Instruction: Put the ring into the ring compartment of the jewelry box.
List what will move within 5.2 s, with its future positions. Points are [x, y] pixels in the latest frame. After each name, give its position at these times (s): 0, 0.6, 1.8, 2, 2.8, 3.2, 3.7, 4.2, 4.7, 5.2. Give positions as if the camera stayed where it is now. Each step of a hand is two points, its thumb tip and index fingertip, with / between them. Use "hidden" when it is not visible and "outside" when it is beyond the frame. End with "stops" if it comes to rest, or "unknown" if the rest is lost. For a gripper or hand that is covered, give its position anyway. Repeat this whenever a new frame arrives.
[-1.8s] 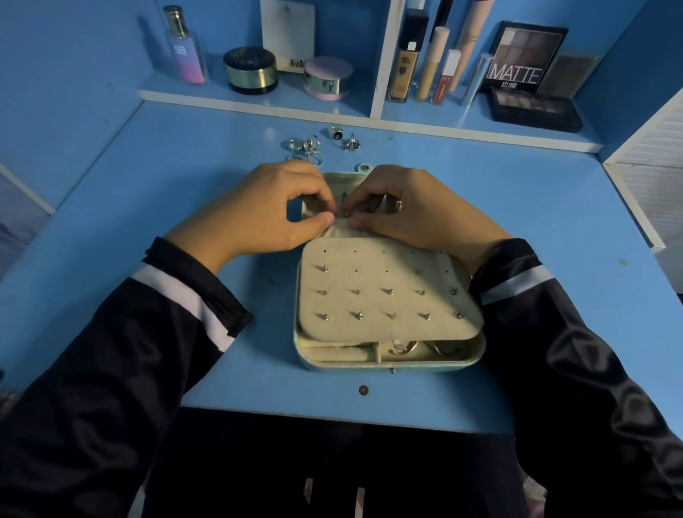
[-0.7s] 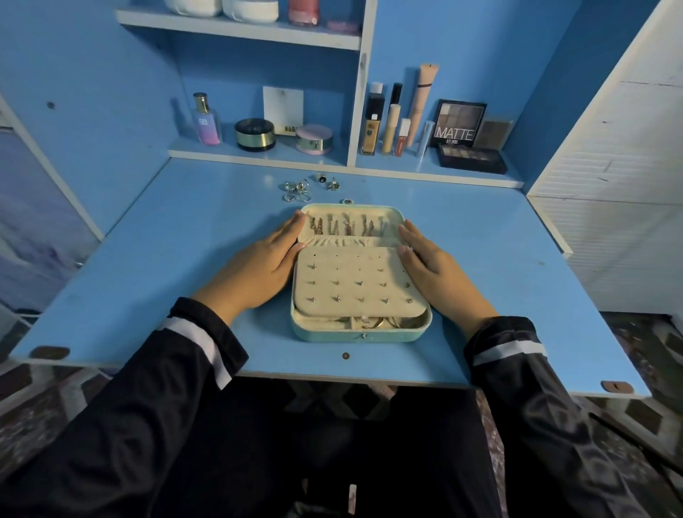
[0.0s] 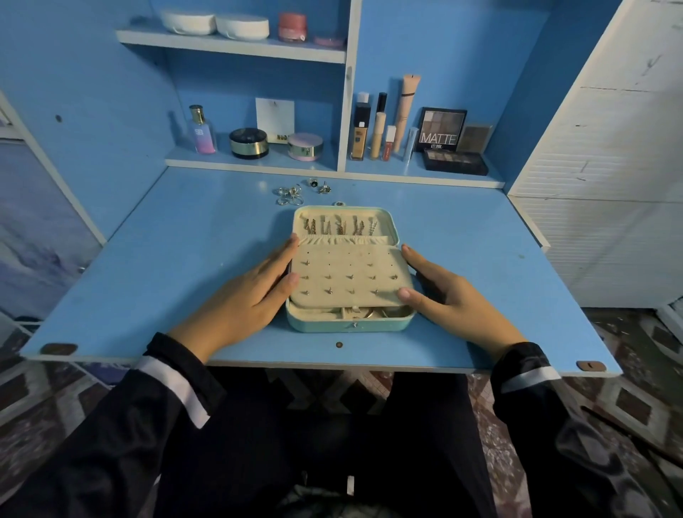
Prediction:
mint jewelry box with hinged earring panel: [348, 271] [350, 270] [348, 245] [348, 248] [349, 261] stops
left hand: [297, 271]/[300, 235] [305, 300]/[308, 238] [299, 193]/[308, 164] [296, 197]/[309, 182] [294, 198]/[300, 193] [289, 181]/[296, 177] [294, 182]/[299, 182] [294, 180]/[299, 182] [293, 187]/[303, 183] [295, 187]/[299, 184]
right hand: [400, 292]/[400, 249] [404, 294]/[401, 252] [398, 196]/[388, 170] [390, 194]/[378, 179] [381, 204]/[368, 197] [342, 193]/[333, 178] [332, 191]/[323, 178] [329, 190]/[323, 182] [333, 186]/[332, 185] [338, 189]/[327, 180]

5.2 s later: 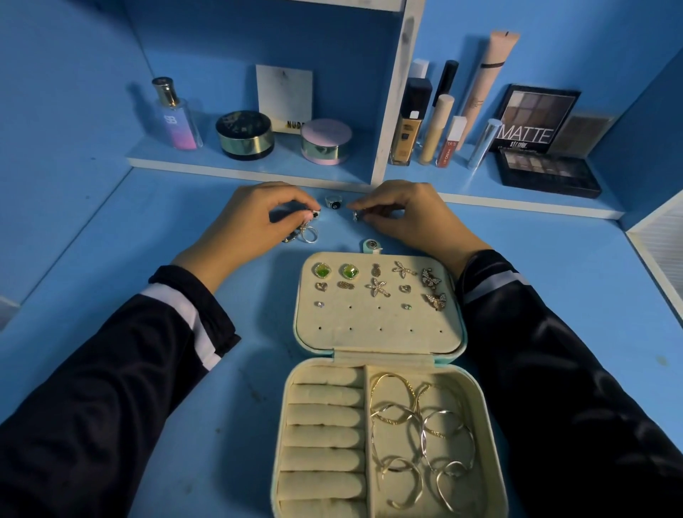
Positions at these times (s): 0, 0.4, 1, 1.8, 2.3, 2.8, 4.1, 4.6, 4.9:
silver playing-card ring: [315, 214] [315, 213] [306, 217] [310, 399] [313, 387] [315, 383] stops
chunky ornate silver ring: [356, 216] [361, 212] [395, 220] [421, 331] [419, 342] [415, 347] [340, 409] stops
left hand: [306, 213]/[314, 207] [305, 214]/[313, 208] [299, 218]/[304, 212] [306, 396]/[313, 390] [307, 387]/[317, 373] [304, 382]/[314, 373] [290, 352]/[303, 305] stops
right hand: [370, 216]/[354, 202] [358, 221]/[360, 210] [397, 234]/[401, 216] [424, 334]/[426, 316] [422, 348]/[425, 325] [416, 354]/[419, 332] [348, 417]/[344, 395] [345, 423]/[351, 400] [350, 416]/[357, 405]

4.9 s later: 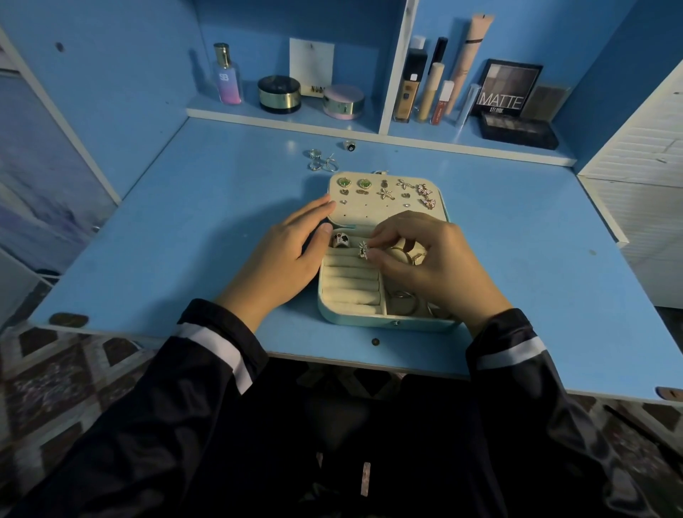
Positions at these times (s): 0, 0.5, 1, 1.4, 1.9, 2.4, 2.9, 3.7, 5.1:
silver ring with round black face: [350, 145] [350, 145] [350, 145] [350, 145] [350, 145] [350, 145] [357, 150] hidden [384, 148]
patterned silver band ring: [314, 154] [314, 154] [314, 154] [314, 154] [314, 154] [314, 154] [316, 154] [313, 150] [302, 166]
left hand: [326, 226]/[335, 200] [327, 226]/[334, 200] [326, 226]/[334, 201] [326, 219]/[337, 206] [305, 150]/[310, 142] [309, 151]/[318, 148] [306, 155]/[316, 150] [306, 146]/[309, 147] [295, 161]/[300, 162]
right hand: [368, 254]/[373, 248] [365, 257]/[361, 246] [365, 253]/[358, 244] [371, 248]/[365, 237] [385, 160]/[382, 152] [366, 153]/[350, 141] [363, 154]/[355, 149] [368, 143]/[358, 144] [392, 153]/[385, 141]

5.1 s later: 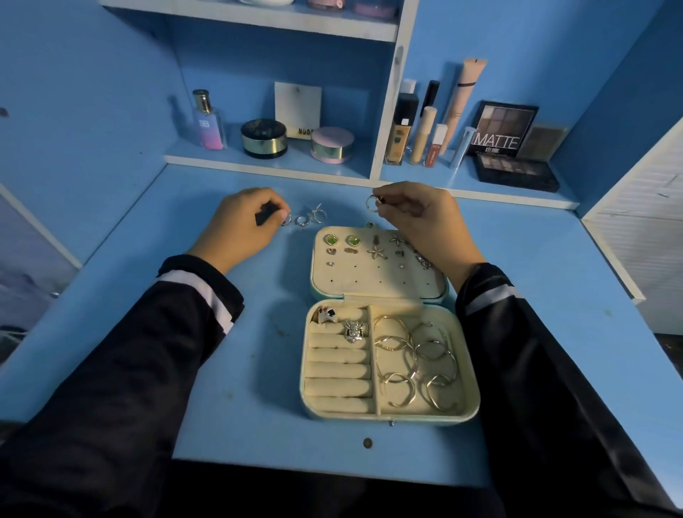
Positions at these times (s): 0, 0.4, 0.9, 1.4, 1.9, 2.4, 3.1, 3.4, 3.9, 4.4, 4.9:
silver ring with round black face: [375, 203] [389, 218] [399, 256] [403, 263] [402, 263] [402, 265] [398, 265] [389, 279] [361, 343] [358, 355] [356, 358]
patterned silver band ring: [287, 219] [305, 232] [330, 337] [332, 345] stops
left hand: [279, 213]/[285, 214] [299, 229]/[299, 224] [335, 336]/[326, 325] [331, 340]/[337, 334] [327, 341]/[336, 336] [329, 344]/[335, 338] [329, 340]/[328, 338] [327, 342]/[335, 340] [314, 308]/[323, 275] [313, 307]/[320, 268] [314, 308]/[320, 270]
right hand: [384, 207]/[376, 194] [395, 225]/[392, 206] [406, 264]/[403, 246] [409, 269]/[407, 252] [409, 272]/[407, 253] [408, 273]/[406, 254] [406, 276]/[404, 254] [400, 288]/[394, 267] [372, 353]/[362, 331] [369, 364]/[354, 345] [367, 367]/[351, 350]

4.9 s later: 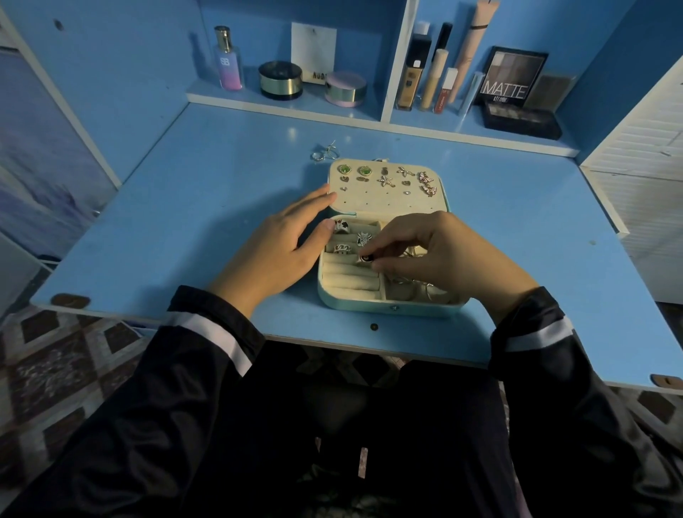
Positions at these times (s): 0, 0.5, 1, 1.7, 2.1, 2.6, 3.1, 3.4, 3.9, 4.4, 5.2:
thin silver ring: [317, 156] [317, 156] [317, 156] hidden hidden [320, 157] [322, 151] [317, 150] [320, 149] [320, 142] [343, 215]
silver ring with star ornament: [331, 152] [331, 152] [331, 152] [331, 152] [331, 152] [339, 153] [350, 153] [352, 148] [355, 146] [369, 127] [414, 192]
left hand: [330, 221]/[335, 191] [329, 223]/[337, 191] [330, 222]/[337, 192] [310, 161]/[315, 145] [315, 157]/[314, 141] [315, 156]/[316, 157] [312, 146]/[312, 148] [309, 145]/[317, 145] [314, 149]/[317, 143] [314, 144]/[319, 139] [339, 216]/[342, 208]
right hand: [376, 266]/[362, 251] [373, 263]/[363, 251] [370, 263]/[362, 255] [388, 164]/[386, 158] [348, 141]/[342, 129] [348, 153]/[341, 147] [353, 144]/[350, 138] [352, 149]/[348, 142] [357, 151]/[351, 141] [378, 133]/[366, 121] [419, 195]/[414, 176]

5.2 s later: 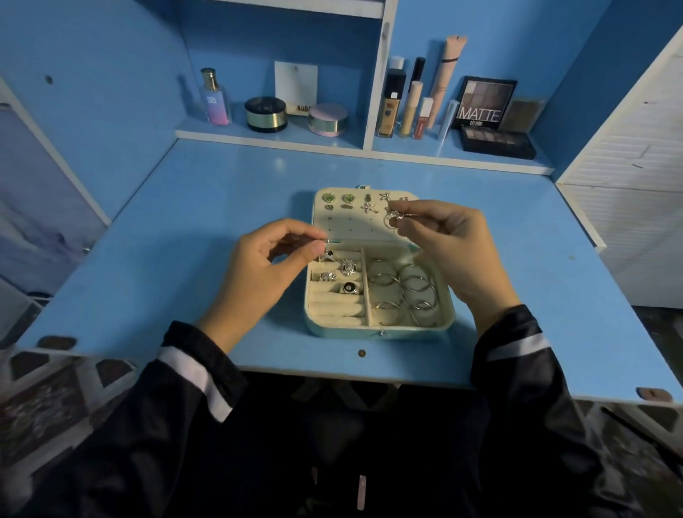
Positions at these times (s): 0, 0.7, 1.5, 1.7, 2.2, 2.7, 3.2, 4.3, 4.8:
thin silver ring: [326, 245] [329, 296] [325, 298] stops
silver ring with star ornament: [394, 219] [400, 236] [399, 234] [399, 234] [371, 255] [353, 300] [349, 310] stops
left hand: [323, 246]/[325, 238] [328, 296]/[332, 286] [320, 295]/[325, 290] [321, 299]/[325, 294] [312, 248]/[313, 225] [310, 247]/[312, 218] [311, 247]/[313, 217] [313, 248]/[313, 217] [316, 232]/[318, 204]
right hand: [399, 222]/[392, 205] [407, 240]/[401, 224] [403, 242]/[400, 224] [403, 243]/[398, 224] [378, 264]/[369, 238] [363, 308]/[352, 294] [359, 311]/[346, 300] [355, 316]/[346, 309] [432, 220]/[432, 204]

